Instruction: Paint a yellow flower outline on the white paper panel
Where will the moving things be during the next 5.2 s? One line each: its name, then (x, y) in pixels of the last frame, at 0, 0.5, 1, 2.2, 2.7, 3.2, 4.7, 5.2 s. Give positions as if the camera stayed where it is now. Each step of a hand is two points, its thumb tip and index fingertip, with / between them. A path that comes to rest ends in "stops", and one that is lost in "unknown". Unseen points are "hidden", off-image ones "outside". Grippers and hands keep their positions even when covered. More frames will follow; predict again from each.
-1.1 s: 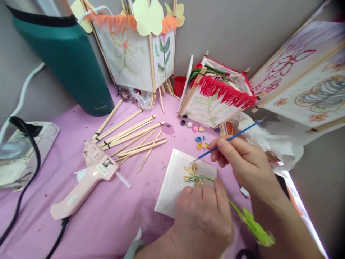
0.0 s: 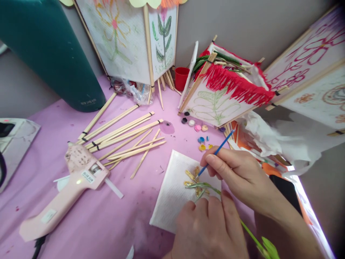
thin blue paintbrush: (217, 152) (210, 154) (208, 154) hidden outside hidden (214, 160) (212, 164)
yellow flower sprig with green stem: (233, 207) (233, 209) (234, 210) (239, 217) (239, 217) (240, 221) (236, 213) (236, 214)
left hand: (225, 210)/(225, 196) (227, 211)/(225, 203) (225, 211)/(224, 205) (225, 221)/(227, 193) (221, 219)/(228, 205) (224, 220)/(228, 195) (226, 214)/(224, 209) (225, 213)/(226, 212)
right hand: (207, 157)/(206, 170) (202, 159)/(197, 170) (199, 159)/(194, 169) unknown

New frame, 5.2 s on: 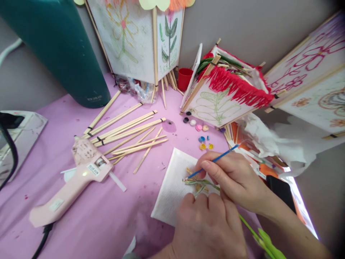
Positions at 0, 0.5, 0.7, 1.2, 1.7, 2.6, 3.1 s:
thin blue paintbrush: (213, 160) (323, 241) outside outside outside (231, 252) (234, 251)
yellow flower sprig with green stem: (234, 207) (236, 210) (229, 204) (227, 195) (233, 200) stops
left hand: (224, 206)/(224, 206) (218, 210)/(224, 193) (218, 205)/(221, 200) (228, 195)/(214, 197) (228, 197)/(217, 206) (230, 197)/(217, 204) (230, 196)/(220, 204)
right hand: (205, 162)/(197, 174) (328, 241)/(310, 243) outside/(275, 256) outside (217, 249)/(208, 234) (224, 245)/(212, 230) (224, 246)/(216, 235)

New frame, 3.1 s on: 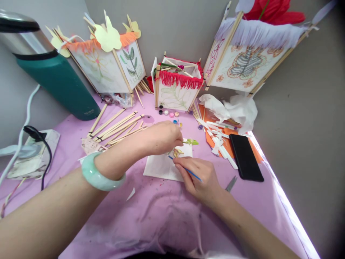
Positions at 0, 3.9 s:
thin blue paintbrush: (185, 168) (182, 119)
right hand: (180, 167)/(175, 163) (175, 120)/(174, 130)

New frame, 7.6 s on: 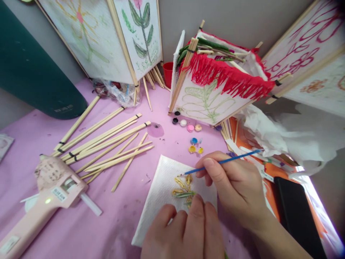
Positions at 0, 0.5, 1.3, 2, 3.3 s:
thin blue paintbrush: (222, 162) (217, 164) (216, 168) (217, 170) (217, 173)
right hand: (207, 161)/(198, 173) (204, 163)/(194, 174) (202, 168)/(196, 182) (201, 169)/(197, 186) (200, 172)/(193, 182)

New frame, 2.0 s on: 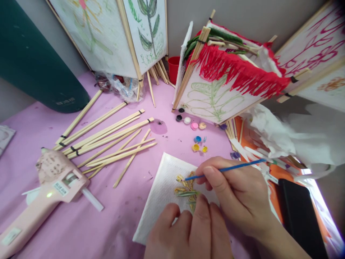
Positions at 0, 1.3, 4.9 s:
left hand: (205, 227)/(212, 211) (205, 226)/(219, 212) (99, 197)/(104, 177)

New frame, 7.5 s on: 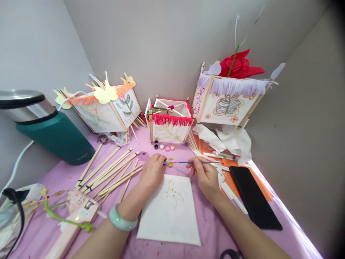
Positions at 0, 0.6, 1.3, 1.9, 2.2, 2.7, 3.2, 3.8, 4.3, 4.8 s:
thin blue paintbrush: (196, 163) (191, 168) (188, 170) (191, 169) (199, 166) (192, 174) (191, 175) stops
right hand: (196, 161)/(188, 162) (188, 169)/(183, 171) (185, 170)/(181, 171) (186, 169)/(181, 170) (196, 165)/(188, 169) (189, 172)/(184, 180) (186, 173)/(183, 179) (183, 175)/(180, 183) (186, 173)/(182, 180) (186, 174)/(183, 182)

